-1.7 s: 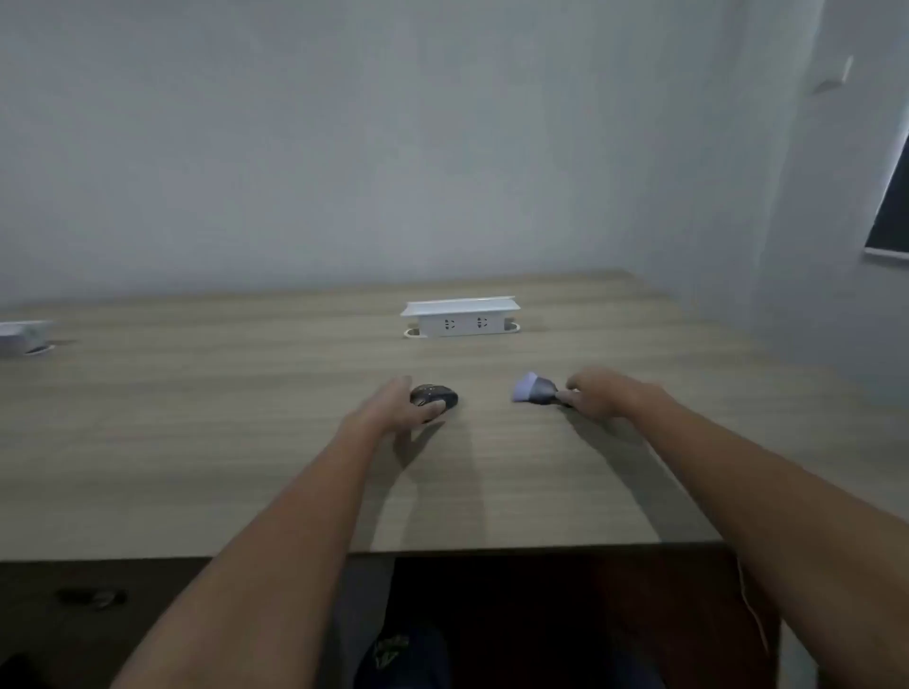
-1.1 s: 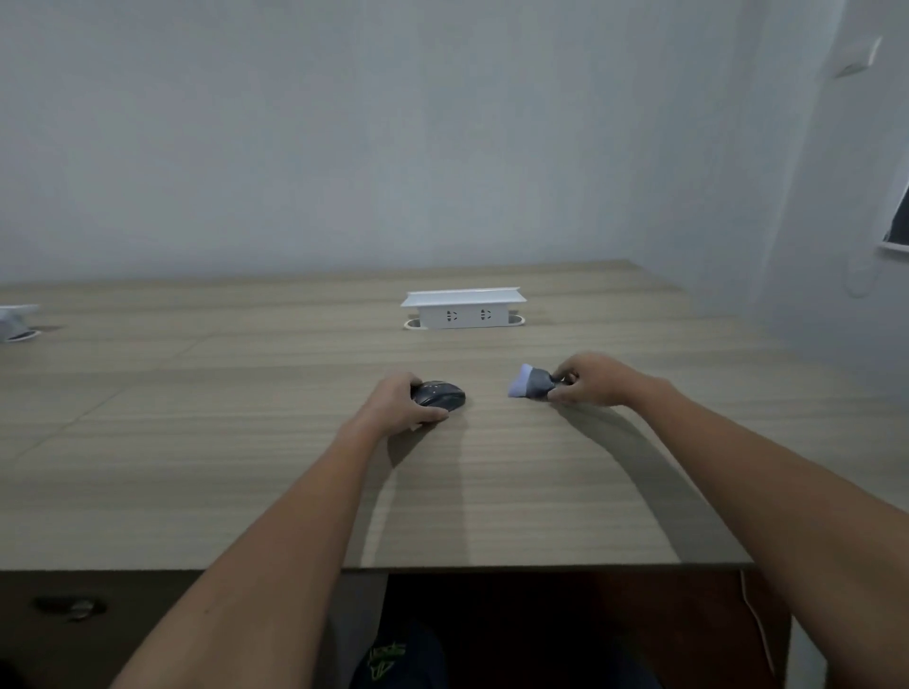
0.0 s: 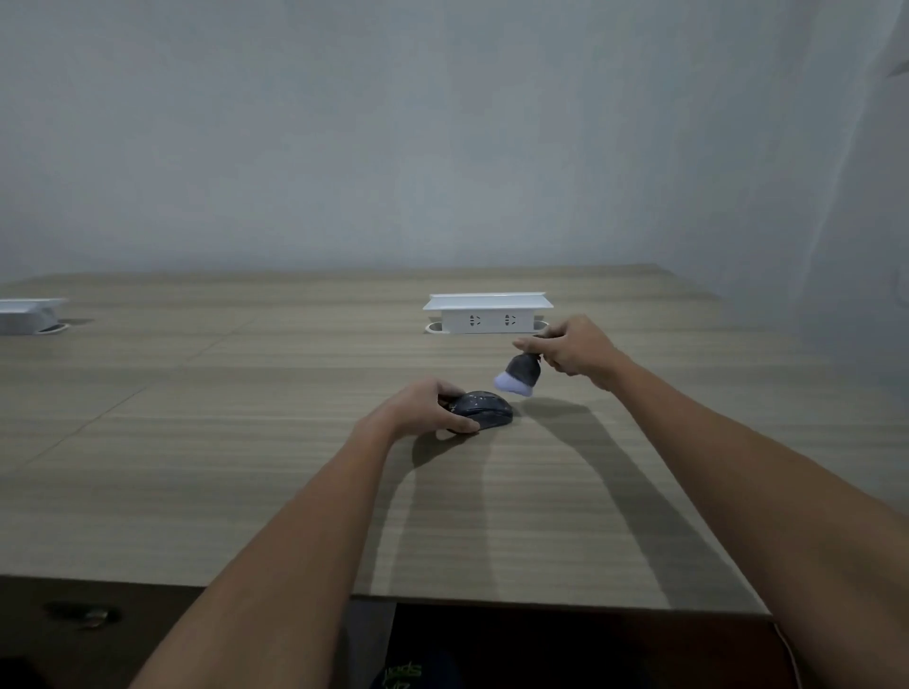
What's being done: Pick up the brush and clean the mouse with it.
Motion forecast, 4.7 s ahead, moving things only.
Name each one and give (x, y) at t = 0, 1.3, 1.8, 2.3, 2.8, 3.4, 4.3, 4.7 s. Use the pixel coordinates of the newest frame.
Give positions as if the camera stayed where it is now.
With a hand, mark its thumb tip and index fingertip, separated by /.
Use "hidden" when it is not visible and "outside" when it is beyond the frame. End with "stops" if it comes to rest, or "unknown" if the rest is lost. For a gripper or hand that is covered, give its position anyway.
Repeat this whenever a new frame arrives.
dark-handled brush with pale bristles: (524, 369) (529, 379) (509, 383) (519, 374) (522, 384) (509, 379) (497, 370) (500, 363)
right hand: (516, 342)/(540, 361) (523, 358)/(530, 371) (514, 360)/(520, 377) (522, 354)/(526, 367) (521, 367)/(531, 381) (514, 361)/(519, 373) (496, 357)/(508, 368) (492, 351)/(504, 361)

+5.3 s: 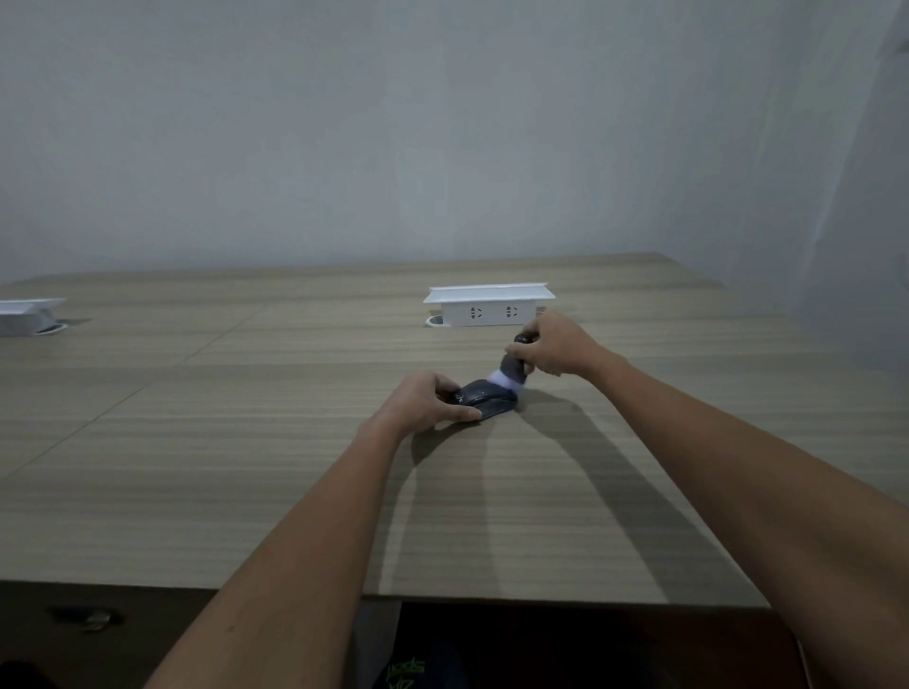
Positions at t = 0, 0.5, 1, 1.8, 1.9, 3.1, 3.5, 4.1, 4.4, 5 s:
dark-handled brush with pale bristles: (514, 365) (499, 363) (524, 365) (509, 371) (530, 371) (537, 379) (522, 382) stops
left hand: (478, 412)/(470, 408) (479, 413)/(469, 413) (483, 414)/(468, 411) (481, 415)/(468, 411) (482, 414)/(470, 410) (483, 390)/(480, 399) stops
right hand: (511, 350)/(527, 363) (501, 346)/(514, 365) (516, 353)/(531, 368) (516, 355)/(523, 370) (528, 356)/(533, 371) (535, 366)/(536, 370) (524, 370)/(524, 378) stops

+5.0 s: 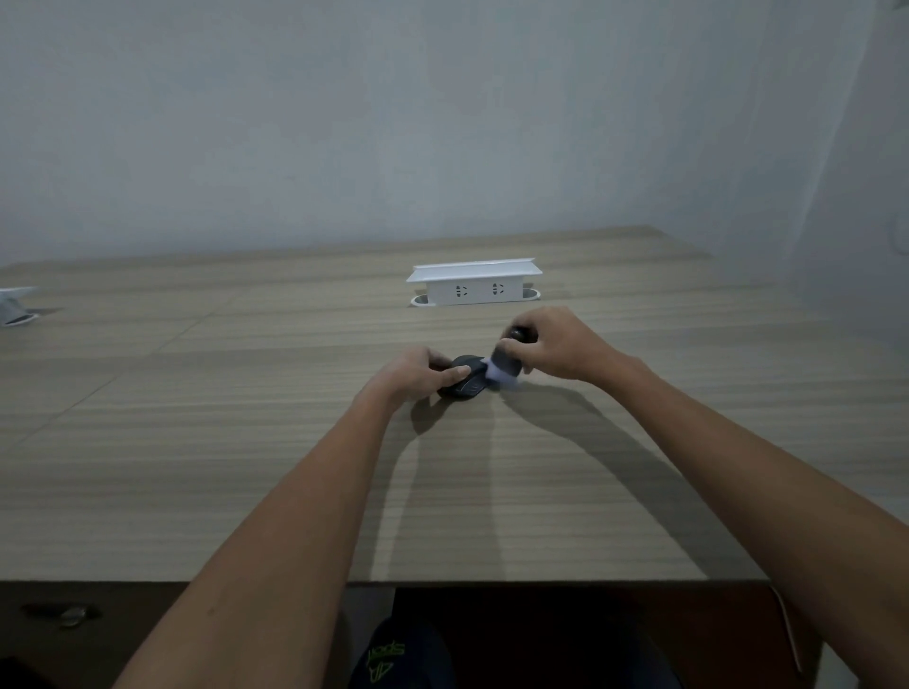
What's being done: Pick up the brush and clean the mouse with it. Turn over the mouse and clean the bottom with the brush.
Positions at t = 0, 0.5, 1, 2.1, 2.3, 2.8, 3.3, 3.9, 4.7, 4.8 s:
dark-handled brush with pale bristles: (508, 358) (506, 362) (498, 367) (501, 366) (502, 358) (512, 353) (505, 331) (522, 352) (506, 360) (513, 367)
left hand: (467, 368)/(463, 377) (466, 368)/(460, 378) (467, 368)/(458, 381) (467, 366)/(460, 378) (467, 366)/(460, 378) (470, 359)/(458, 384) (461, 396)/(456, 349) (475, 403)/(483, 354) (480, 402)/(482, 356) (482, 401)/(481, 356)
right hand: (507, 344)/(510, 355) (503, 351)/(509, 359) (500, 353)/(502, 364) (502, 349)/(510, 364) (504, 341)/(512, 354) (517, 337)/(527, 351) (516, 316)/(520, 332) (523, 334)/(521, 346) (507, 346)/(505, 351) (517, 349)/(516, 354)

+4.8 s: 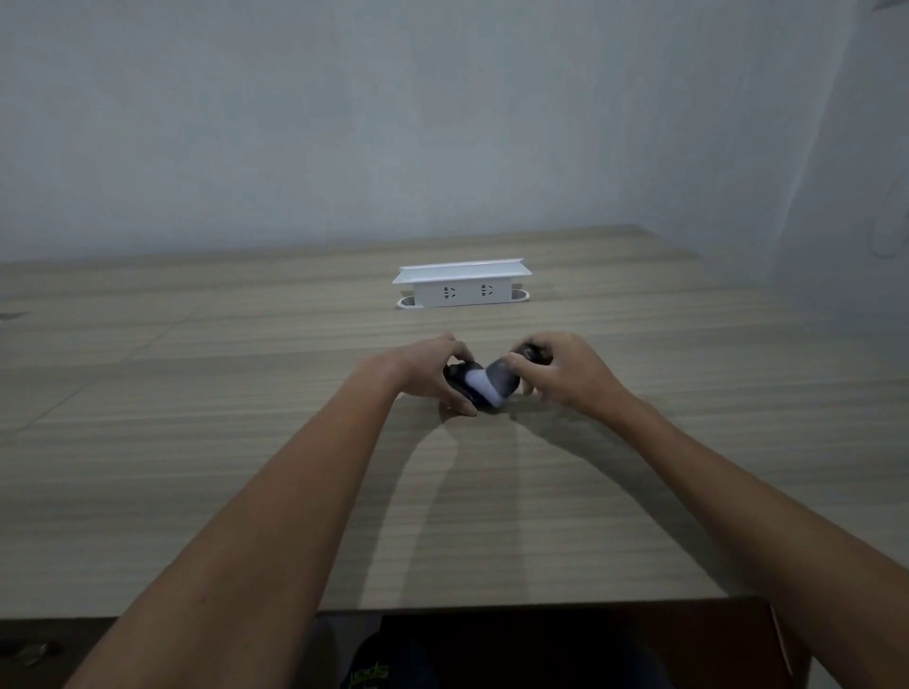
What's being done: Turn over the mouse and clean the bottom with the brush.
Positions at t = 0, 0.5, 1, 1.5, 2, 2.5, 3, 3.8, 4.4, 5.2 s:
black computer mouse: (472, 388) (470, 385) (466, 389) (461, 394) (457, 397) stops
dark-handled brush with pale bristles: (504, 375) (511, 369) (522, 380) (515, 374) (509, 378) (510, 379) (499, 382) (490, 394) (493, 388) (488, 393)
left hand: (473, 410)/(471, 362) (472, 410)/(465, 364) (475, 401)/(464, 364) (460, 382)/(471, 372) (467, 381)/(473, 369) (465, 377)/(471, 367) stops
right hand: (508, 357)/(508, 361) (521, 365)/(517, 360) (526, 370)/(523, 369) (518, 365)/(516, 368) (512, 368)/(510, 369) (507, 372)/(505, 373) (496, 370)/(493, 374) (488, 383)/(484, 389) stops

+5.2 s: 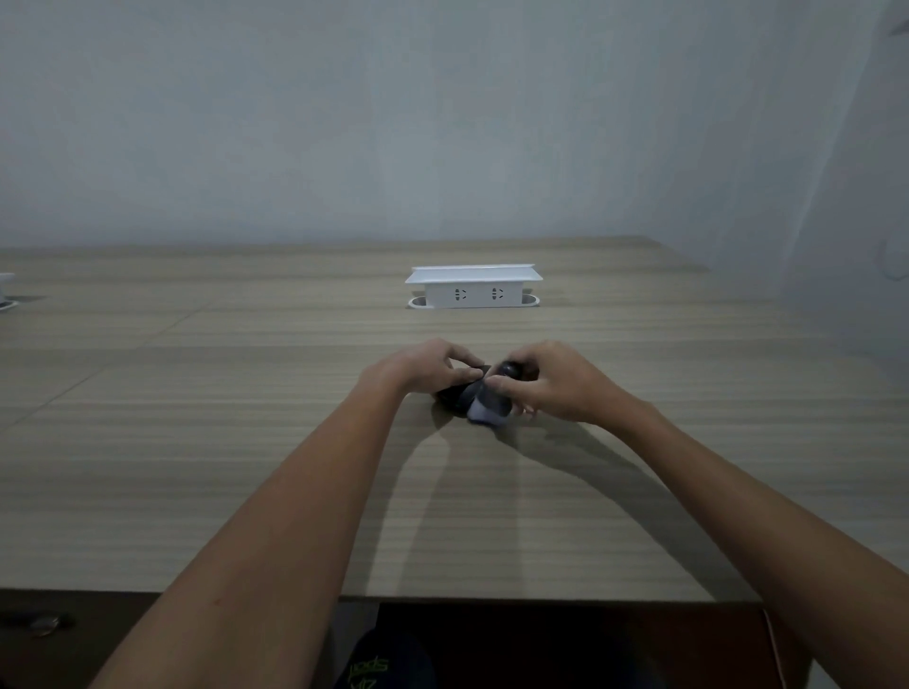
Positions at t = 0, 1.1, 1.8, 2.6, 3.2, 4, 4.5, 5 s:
black computer mouse: (460, 395) (485, 394) (482, 396) (482, 391) (476, 388) (471, 390) stops
dark-handled brush with pale bristles: (498, 392) (528, 374) (521, 380) (531, 377) (515, 382) (530, 372) (505, 361) (516, 365)
left hand: (479, 373)/(484, 368) (473, 408)/(490, 367) (475, 405)/(494, 374) (476, 397)/(487, 369) (480, 395)/(485, 371) (457, 392)/(468, 378) (466, 384)/(462, 386) (466, 385)/(456, 387)
right hand: (495, 378)/(494, 386) (528, 362)/(534, 373) (518, 371)/(520, 377) (528, 368)/(526, 375) (514, 369)/(513, 375) (526, 358)/(525, 365) (507, 348)/(507, 356) (515, 354)/(516, 359)

